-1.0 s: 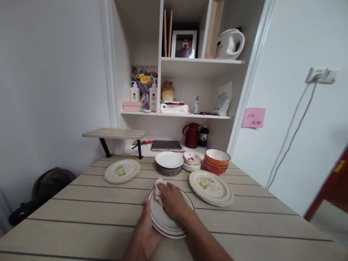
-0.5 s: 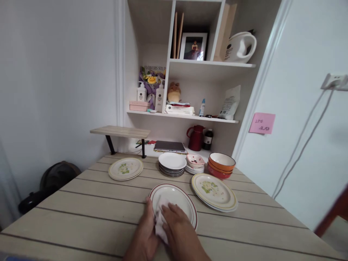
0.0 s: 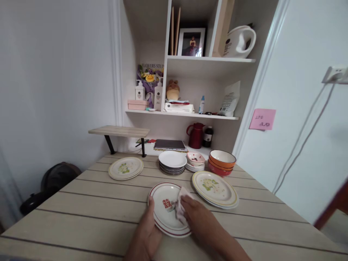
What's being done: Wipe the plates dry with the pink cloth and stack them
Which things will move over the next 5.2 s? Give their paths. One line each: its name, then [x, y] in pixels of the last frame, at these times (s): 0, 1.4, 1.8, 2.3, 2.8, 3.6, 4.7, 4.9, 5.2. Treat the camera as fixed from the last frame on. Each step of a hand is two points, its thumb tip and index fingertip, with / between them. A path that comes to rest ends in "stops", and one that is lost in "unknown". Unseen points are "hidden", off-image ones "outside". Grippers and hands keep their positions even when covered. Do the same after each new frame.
white plate with red rim and red motif: [171, 209] [172, 209] [173, 207] [170, 207] [172, 203] [188, 226] [159, 197] stops
pink cloth: [182, 205] [180, 202] [159, 222] [185, 212] [190, 208] [179, 195] [172, 204] [170, 203] [171, 210]
left hand: [155, 196]/[170, 192] [160, 195]/[172, 191] [158, 197]/[171, 194] [162, 198]/[172, 191] [164, 196]/[172, 194] [172, 206]/[178, 202] [153, 199]/[156, 192] [151, 199]/[153, 191] [152, 199]/[156, 193]
right hand: [182, 215]/[177, 202] [182, 205]/[178, 193] [162, 220]/[156, 202] [186, 217]/[183, 200] [191, 197]/[194, 178] [175, 199]/[166, 186] [168, 198]/[174, 187] [167, 204]/[172, 186] [199, 187]/[198, 182]

